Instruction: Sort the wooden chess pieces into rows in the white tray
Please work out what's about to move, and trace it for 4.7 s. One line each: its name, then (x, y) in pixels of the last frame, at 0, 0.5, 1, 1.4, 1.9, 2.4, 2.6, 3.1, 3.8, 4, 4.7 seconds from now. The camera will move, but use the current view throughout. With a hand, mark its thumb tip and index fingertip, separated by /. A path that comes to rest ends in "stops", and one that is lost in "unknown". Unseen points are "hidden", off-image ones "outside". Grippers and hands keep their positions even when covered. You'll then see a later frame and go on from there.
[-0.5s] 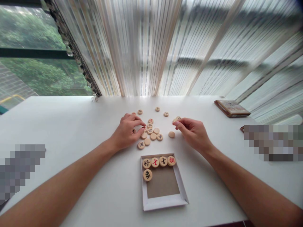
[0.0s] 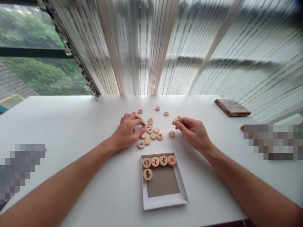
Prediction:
round wooden chess piece with red horse character: (144, 128) (146, 123) (161, 135) (163, 138) (163, 136) (164, 137) (164, 136) (163, 137) (166, 141) stops
left hand: (145, 128)/(145, 128) (145, 123)/(149, 121) (165, 142)/(162, 130) (166, 141)/(164, 138) (165, 140)/(165, 135) (164, 141)/(167, 135) (164, 140)/(165, 131) (165, 142)/(165, 132) (166, 147)/(168, 139) stops
right hand: (174, 122)/(173, 127) (174, 123)/(172, 128) (164, 136)/(162, 139) (163, 138)/(163, 143) (163, 139)/(162, 139) (163, 141)/(163, 141) (164, 137)/(163, 140) (163, 144)/(160, 136) (161, 150)/(165, 142) (160, 148)/(165, 145) (162, 150)/(165, 143)

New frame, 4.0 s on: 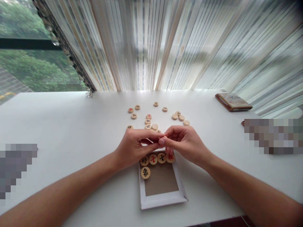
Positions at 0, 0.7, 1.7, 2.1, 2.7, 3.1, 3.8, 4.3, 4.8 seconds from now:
left hand: (163, 145)/(168, 137) (164, 145)/(167, 135) (162, 145)/(163, 134) (161, 144)/(160, 132) (164, 145)/(163, 132) (161, 141)/(162, 135) (165, 148)/(166, 137) stops
right hand: (158, 146)/(162, 143) (160, 148)/(163, 141) (160, 144)/(158, 141) (162, 142)/(160, 132) (161, 142)/(159, 133) (162, 138)/(159, 138) (157, 147)/(166, 147) (163, 137)/(165, 148) (157, 146)/(165, 147)

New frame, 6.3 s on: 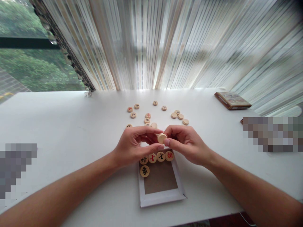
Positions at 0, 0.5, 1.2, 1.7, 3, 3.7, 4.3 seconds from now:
round wooden chess piece with red horse character: (162, 138) (160, 138) (162, 144) (158, 170) (156, 172) (155, 170) (155, 169)
left hand: (164, 149)/(165, 134) (158, 141)/(161, 138) (152, 141)/(161, 137) (143, 130)/(151, 128) stops
right hand: (159, 142)/(166, 145) (161, 141)/(158, 137) (162, 147)/(164, 145) (160, 172)/(162, 171) (157, 174)/(162, 180) (155, 172)/(160, 177) (157, 168)/(163, 174)

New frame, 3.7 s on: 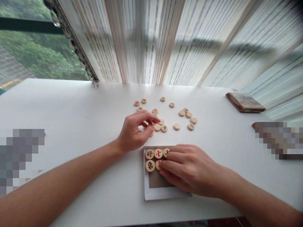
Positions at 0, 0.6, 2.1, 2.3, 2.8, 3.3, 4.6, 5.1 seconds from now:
round wooden chess piece with red horse character: (155, 112) (155, 112) (155, 112) (154, 110) (158, 114) (156, 114) (157, 113) (160, 115)
left hand: (152, 124)/(160, 124) (151, 124)/(159, 123) (138, 108)/(143, 107) (138, 108)/(143, 108) (147, 110)/(149, 110) (158, 117)/(156, 117) (159, 119)/(159, 111) (160, 126)/(162, 116)
right hand: (160, 167)/(165, 172) (163, 164)/(168, 171) (158, 113)/(151, 108) (156, 113)/(151, 112) (158, 116)/(154, 115) (157, 118)/(156, 116) (157, 116)/(156, 113) (154, 121)/(155, 120)

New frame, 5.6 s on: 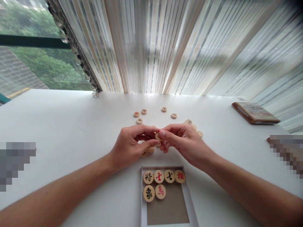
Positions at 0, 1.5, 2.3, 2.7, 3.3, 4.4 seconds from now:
right hand: (157, 135)/(158, 140) (157, 141)/(152, 132) (157, 140)/(157, 130) (156, 140)/(155, 131) (155, 140)/(155, 144) (154, 144)/(158, 146)

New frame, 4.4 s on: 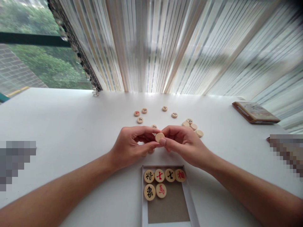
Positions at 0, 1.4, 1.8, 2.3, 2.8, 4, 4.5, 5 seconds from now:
round wooden chess piece with red horse character: (160, 137) (158, 137) (160, 141) (163, 143) (171, 154) (163, 192) stops
left hand: (163, 146)/(163, 133) (155, 140)/(160, 137) (156, 142)/(162, 142) (151, 136)/(158, 136) (149, 134)/(157, 136) stops
right hand: (155, 143)/(159, 145) (157, 142)/(155, 137) (159, 147)/(158, 142) (164, 148)/(163, 145) (172, 158)/(173, 156) (169, 197)/(168, 195) (167, 196)/(167, 194) (170, 198)/(169, 194)

